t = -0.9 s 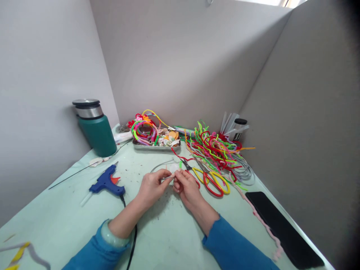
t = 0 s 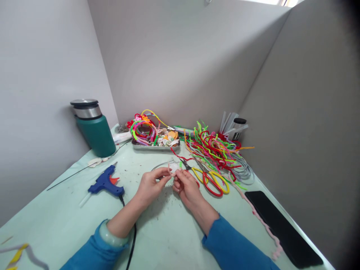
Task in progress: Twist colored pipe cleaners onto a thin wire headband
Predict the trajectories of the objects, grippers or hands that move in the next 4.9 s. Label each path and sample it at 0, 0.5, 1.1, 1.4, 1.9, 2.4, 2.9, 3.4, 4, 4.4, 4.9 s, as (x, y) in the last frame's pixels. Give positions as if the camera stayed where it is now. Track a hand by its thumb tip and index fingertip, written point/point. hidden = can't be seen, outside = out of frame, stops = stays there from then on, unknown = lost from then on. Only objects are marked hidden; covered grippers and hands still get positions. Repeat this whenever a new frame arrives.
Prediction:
left hand: (170, 177)/(172, 172) (171, 177)/(175, 177) (168, 173)/(171, 173) (171, 176)/(168, 188) (172, 178)/(172, 185) (173, 180)/(175, 183) (172, 182)/(173, 179) (172, 180)/(172, 182) (170, 178)/(173, 179) (170, 178)/(172, 173) (170, 176)/(166, 161)

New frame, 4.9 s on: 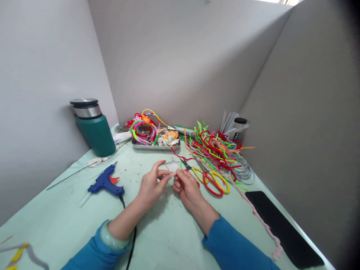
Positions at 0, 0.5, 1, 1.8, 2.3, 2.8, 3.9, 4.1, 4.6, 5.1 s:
left hand: (170, 176)/(166, 161) (170, 176)/(166, 160) (170, 176)/(168, 166) (171, 176)/(172, 174) (169, 177)/(172, 175) (169, 177)/(174, 171) (171, 177)/(173, 180) (171, 178)/(173, 179) (170, 178)/(173, 179) (169, 177)/(170, 173)

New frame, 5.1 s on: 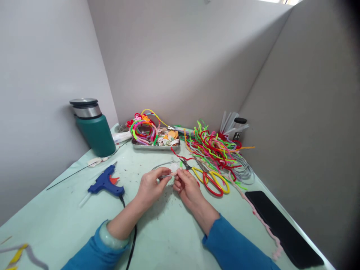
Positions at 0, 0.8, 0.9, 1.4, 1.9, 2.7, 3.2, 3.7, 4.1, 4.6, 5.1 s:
left hand: (169, 177)/(170, 172) (170, 176)/(170, 170) (170, 176)/(170, 171) (168, 177)/(171, 175) (169, 173)/(170, 180) (172, 177)/(174, 179) (169, 178)/(172, 179) (169, 177)/(171, 176) (172, 176)/(171, 172) (169, 175)/(168, 168) (171, 175)/(171, 175)

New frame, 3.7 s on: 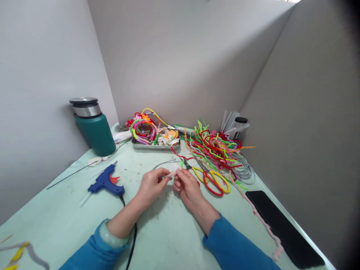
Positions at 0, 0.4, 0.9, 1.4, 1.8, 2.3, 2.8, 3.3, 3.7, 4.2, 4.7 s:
left hand: (169, 177)/(172, 176) (172, 176)/(171, 172) (170, 174)/(168, 168) (171, 175)/(171, 174) (170, 174)/(169, 173) (169, 176)/(174, 175) (171, 176)/(171, 187) (173, 178)/(170, 188) (170, 176)/(168, 187) (171, 178)/(169, 187) (170, 178)/(172, 182)

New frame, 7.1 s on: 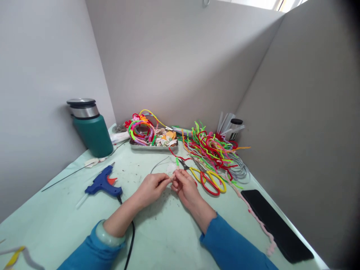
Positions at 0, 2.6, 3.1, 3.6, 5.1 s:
thin wire headband with green and pink wrapping: (168, 167) (170, 176) (168, 173) (164, 169) (163, 168)
short pale pink pipe cleaner: (171, 178) (176, 186) (173, 182) (172, 183) (171, 183)
long red pipe cleaner: hidden hidden hidden (182, 162) (188, 209)
left hand: (171, 179)/(171, 188) (170, 186)/(170, 192) (168, 183)/(169, 188) (171, 180)/(172, 178) (171, 174)/(174, 177)

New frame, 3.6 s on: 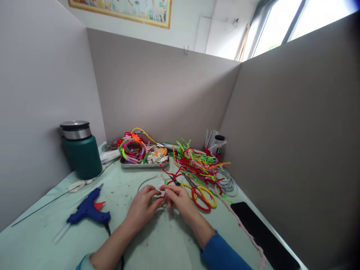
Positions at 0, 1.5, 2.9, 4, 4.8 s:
thin wire headband with green and pink wrapping: (156, 187) (154, 186) (160, 202) stops
long red pipe cleaner: (173, 178) (180, 228) (167, 238) (147, 242) (148, 239)
left hand: (163, 198)/(163, 197) (162, 192)/(166, 195) (158, 192)/(158, 192) (159, 192)/(158, 197) (156, 189)/(155, 192)
right hand: (166, 189)/(161, 188) (170, 192)/(166, 192) (163, 196)/(162, 193) (178, 185)/(177, 189) (181, 188)/(180, 184)

